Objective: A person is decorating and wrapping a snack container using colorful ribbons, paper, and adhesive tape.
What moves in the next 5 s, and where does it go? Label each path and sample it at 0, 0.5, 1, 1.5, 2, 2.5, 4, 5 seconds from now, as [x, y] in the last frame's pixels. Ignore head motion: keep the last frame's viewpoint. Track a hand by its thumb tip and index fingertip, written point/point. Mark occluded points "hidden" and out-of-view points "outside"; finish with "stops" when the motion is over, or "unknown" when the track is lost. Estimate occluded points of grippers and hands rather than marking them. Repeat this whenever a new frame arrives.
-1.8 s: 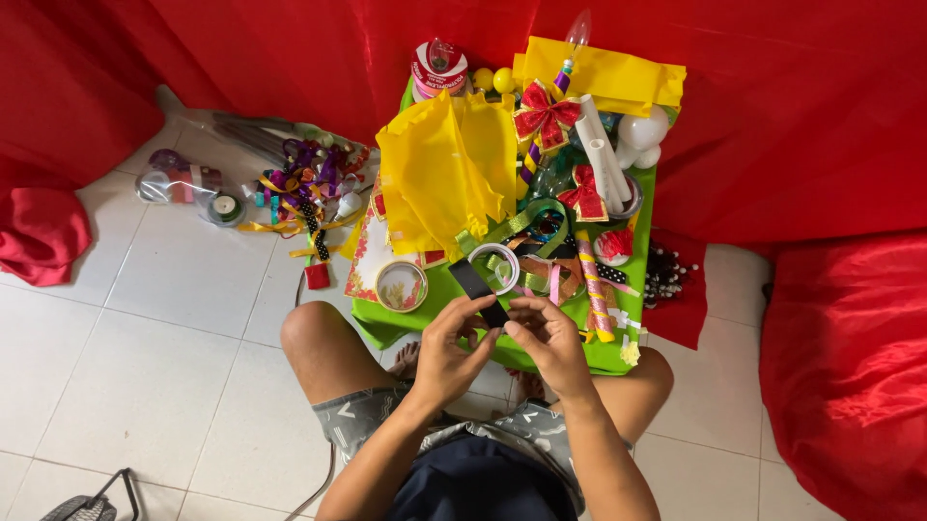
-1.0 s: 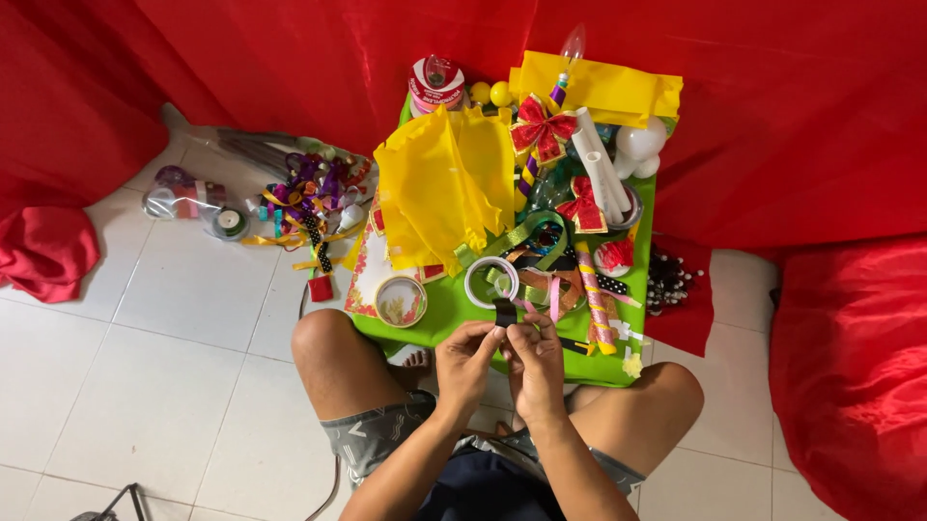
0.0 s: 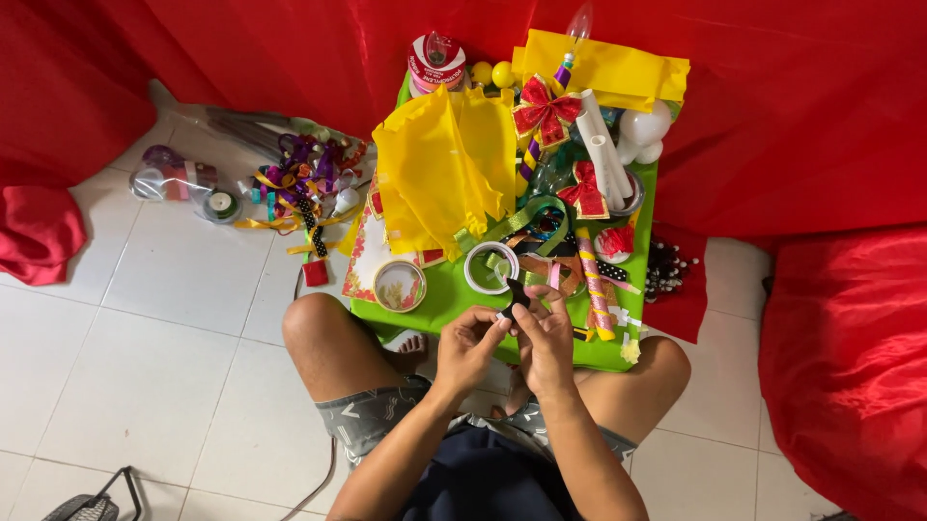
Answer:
black polka-dot ribbon piece: [516, 300] [530, 301] [495, 303] [501, 306] [502, 311] [501, 314] stops
left hand: [512, 322]/[508, 325] [504, 321]/[505, 322] [490, 310]/[493, 313] [493, 316]/[495, 318] [496, 325]/[495, 320] [495, 333]/[494, 332] stops
right hand: [514, 305]/[532, 288] [526, 308]/[546, 293] [504, 322]/[527, 286] [500, 327]/[525, 288] [505, 333]/[523, 292] [501, 335]/[515, 297] [507, 333]/[522, 311] [507, 332]/[527, 312]

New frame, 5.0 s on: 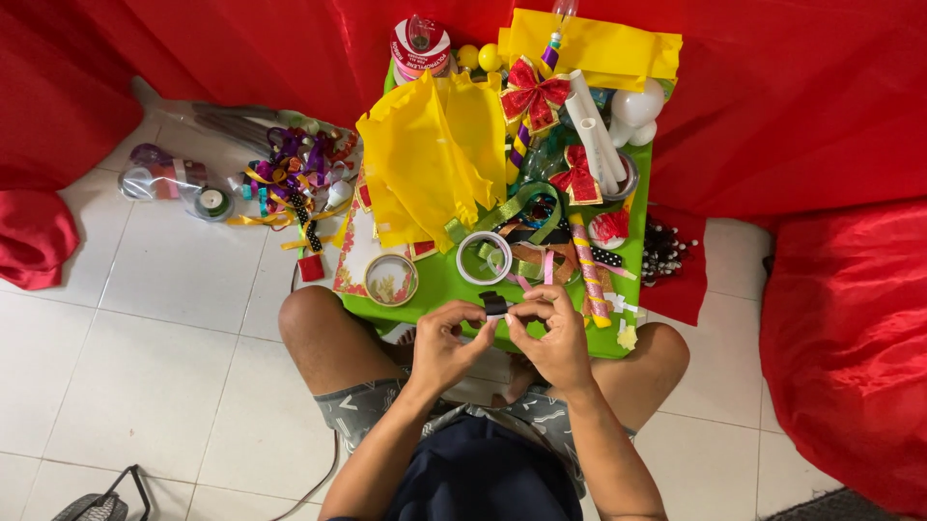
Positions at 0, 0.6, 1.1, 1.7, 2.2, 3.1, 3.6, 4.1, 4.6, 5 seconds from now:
black polka-dot ribbon piece: [494, 304] [494, 302] [491, 299] [489, 301] [489, 301] [491, 302] [490, 306] [488, 307] [490, 304] [505, 321]
right hand: [506, 320]/[525, 299] [508, 320]/[526, 298] [500, 324]/[514, 292] [507, 318]/[522, 294] [507, 317]/[518, 293] [501, 324]/[517, 295] [508, 325]/[520, 296] [509, 324]/[521, 296] [505, 322]/[517, 301] [525, 322]/[523, 311]

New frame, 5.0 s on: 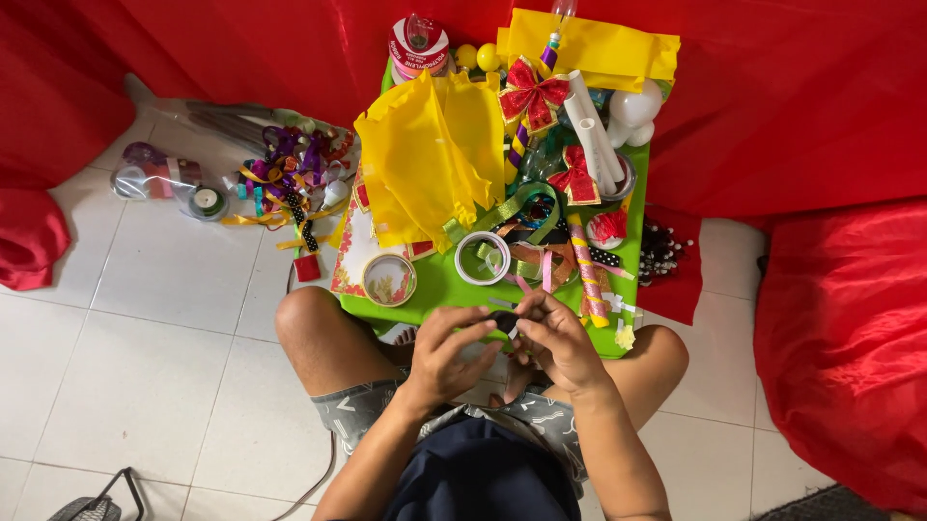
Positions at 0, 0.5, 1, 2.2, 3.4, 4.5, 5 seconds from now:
black polka-dot ribbon piece: [504, 321] [516, 337] [518, 319] [512, 346] [518, 369] [535, 368] [534, 359]
left hand: [501, 337]/[496, 319] [513, 343]/[512, 347] [513, 347]/[509, 336] [504, 337]/[507, 338] [510, 373]/[504, 365] [507, 371]/[496, 364] [507, 365]/[509, 355]
right hand: [524, 323]/[522, 312] [525, 335]/[523, 323] [532, 338]/[536, 326] [510, 349]/[508, 344] [520, 375]/[523, 374] [516, 373]/[517, 371] [514, 364]/[518, 362]

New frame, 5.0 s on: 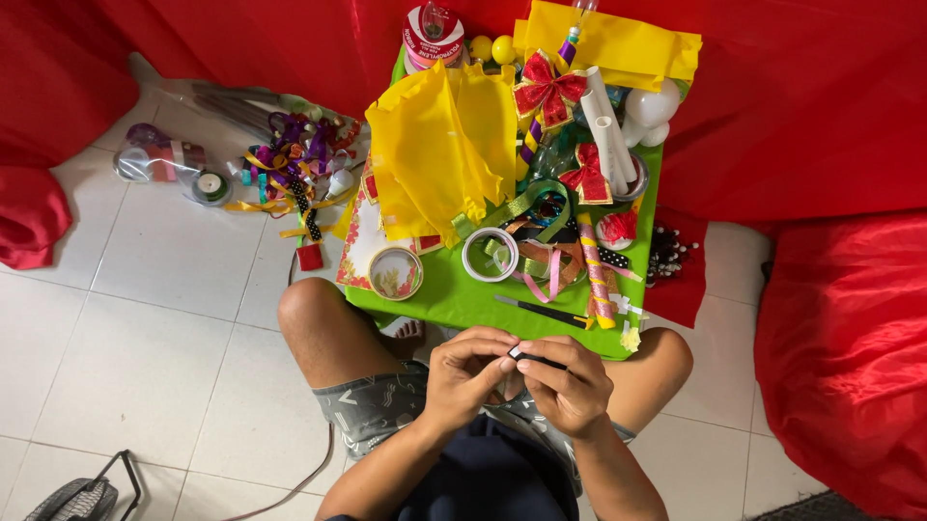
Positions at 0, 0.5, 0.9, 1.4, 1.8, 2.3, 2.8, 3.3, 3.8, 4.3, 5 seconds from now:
black polka-dot ribbon piece: [537, 359] [526, 358] [523, 369] [528, 364] [518, 364] [519, 365] [519, 364] [527, 358] [521, 368] [480, 327] [518, 340]
left hand: [509, 364]/[511, 354] [508, 363]/[514, 357] [509, 365]/[512, 358] [509, 367]/[508, 357] [508, 367]/[507, 357] [511, 372]/[509, 360] [510, 371]/[509, 359] [522, 356]/[520, 355] [512, 358]/[510, 356] [469, 325]/[468, 323] [507, 333]/[507, 334]
right hand: [517, 363]/[521, 362] [518, 367]/[520, 359] [521, 382]/[519, 361] [520, 360]/[522, 346] [517, 360]/[517, 349] [520, 357]/[523, 353] [520, 357]/[526, 351] [534, 347]/[547, 350] [607, 329]/[621, 335] [632, 336]/[646, 336] [517, 362]/[520, 345]

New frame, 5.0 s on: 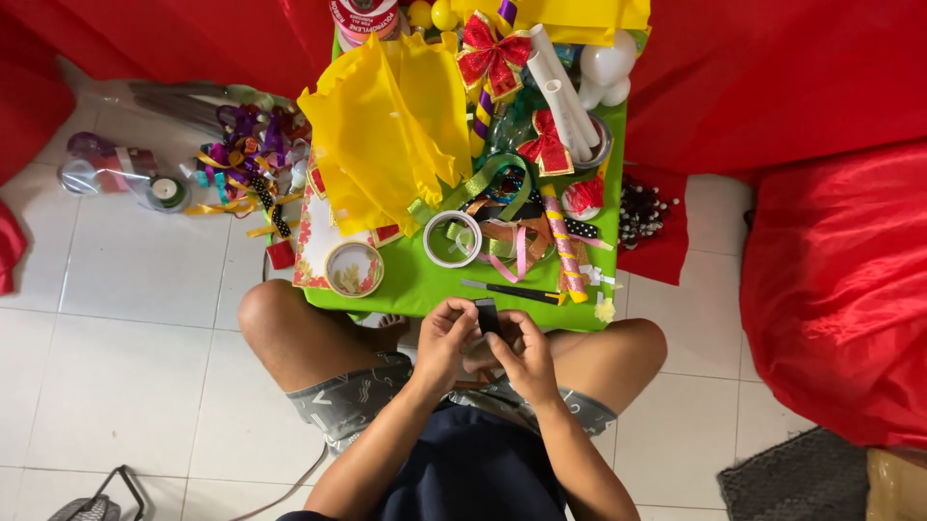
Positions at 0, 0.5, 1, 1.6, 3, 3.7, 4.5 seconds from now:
black polka-dot ribbon piece: [487, 316] [592, 335] [643, 336] [587, 299] [537, 276] [506, 289] [505, 275]
pink and yellow wrapped tube: [563, 245] [563, 245] [556, 207] [457, 189] [428, 219] [423, 244] [409, 271]
left hand: [475, 310]/[475, 311] [545, 288]/[554, 272] [584, 254]/[587, 245] [425, 170]/[433, 145] [436, 258]/[448, 225] [451, 289]/[454, 251] [458, 298]/[449, 266]
right hand: [487, 338]/[489, 320] [594, 326]/[602, 320] [650, 335]/[653, 326] [605, 297]/[598, 271] [545, 271]/[546, 262] [505, 294]/[500, 282] [517, 280]/[516, 260]

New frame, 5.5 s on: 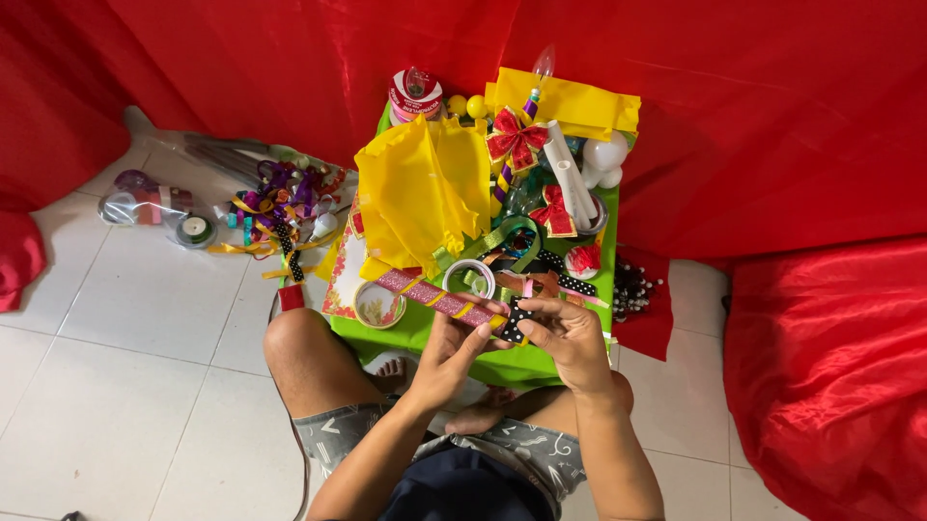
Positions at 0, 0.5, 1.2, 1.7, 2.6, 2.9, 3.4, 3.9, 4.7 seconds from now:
left hand: [484, 326]/[479, 297] [484, 325]/[478, 297] [484, 328]/[477, 299] [484, 328]/[477, 300] [484, 327]/[478, 299] [486, 328]/[476, 298] [503, 330]/[476, 303] [497, 328]/[475, 301] [491, 326]/[469, 300]
right hand: [518, 326]/[519, 304] [514, 326]/[517, 303] [516, 328]/[520, 300] [506, 329]/[512, 299] [507, 328]/[515, 298] [504, 328]/[511, 298] [500, 333]/[508, 303] [521, 317]/[526, 284] [504, 331]/[526, 304]

